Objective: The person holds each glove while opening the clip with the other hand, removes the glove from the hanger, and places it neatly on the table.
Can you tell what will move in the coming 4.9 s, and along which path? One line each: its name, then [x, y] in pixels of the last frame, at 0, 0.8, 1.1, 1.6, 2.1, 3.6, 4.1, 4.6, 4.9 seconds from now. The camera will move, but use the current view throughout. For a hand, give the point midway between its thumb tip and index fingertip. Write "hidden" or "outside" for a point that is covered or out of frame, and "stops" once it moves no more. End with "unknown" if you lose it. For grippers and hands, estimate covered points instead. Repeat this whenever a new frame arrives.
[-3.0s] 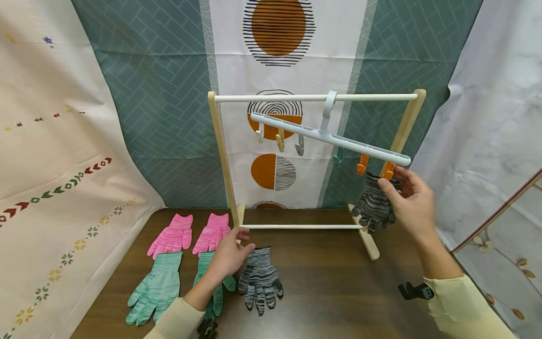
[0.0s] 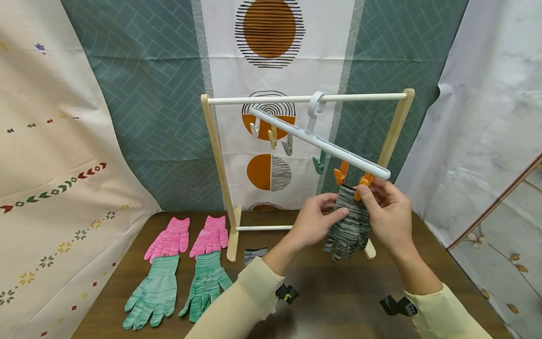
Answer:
grey striped knit glove: [350, 223] [347, 221] [345, 222] [338, 226] [328, 230] [305, 242] [300, 251] [298, 258] [299, 262]
left hand: [346, 205] [344, 208] [343, 209] [335, 211] [324, 214] [300, 225] [294, 231] [293, 238] [293, 243]
right hand: [360, 185] [361, 182] [362, 181] [363, 179] [367, 177] [378, 165] [378, 166] [379, 172] [379, 176]

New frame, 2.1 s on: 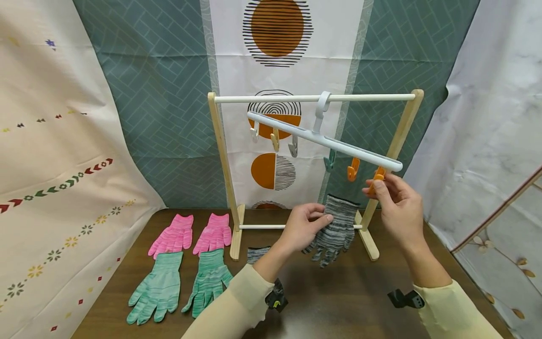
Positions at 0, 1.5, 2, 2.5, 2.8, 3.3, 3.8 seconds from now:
grey striped knit glove: [334, 230] [310, 243] [305, 251] [303, 259] [303, 263] [304, 270] [304, 274]
left hand: [328, 215] [303, 225] [297, 231] [296, 238] [296, 242] [295, 250] [293, 255]
right hand: [372, 178] [384, 166] [384, 167] [385, 173] [384, 178] [381, 190] [377, 204]

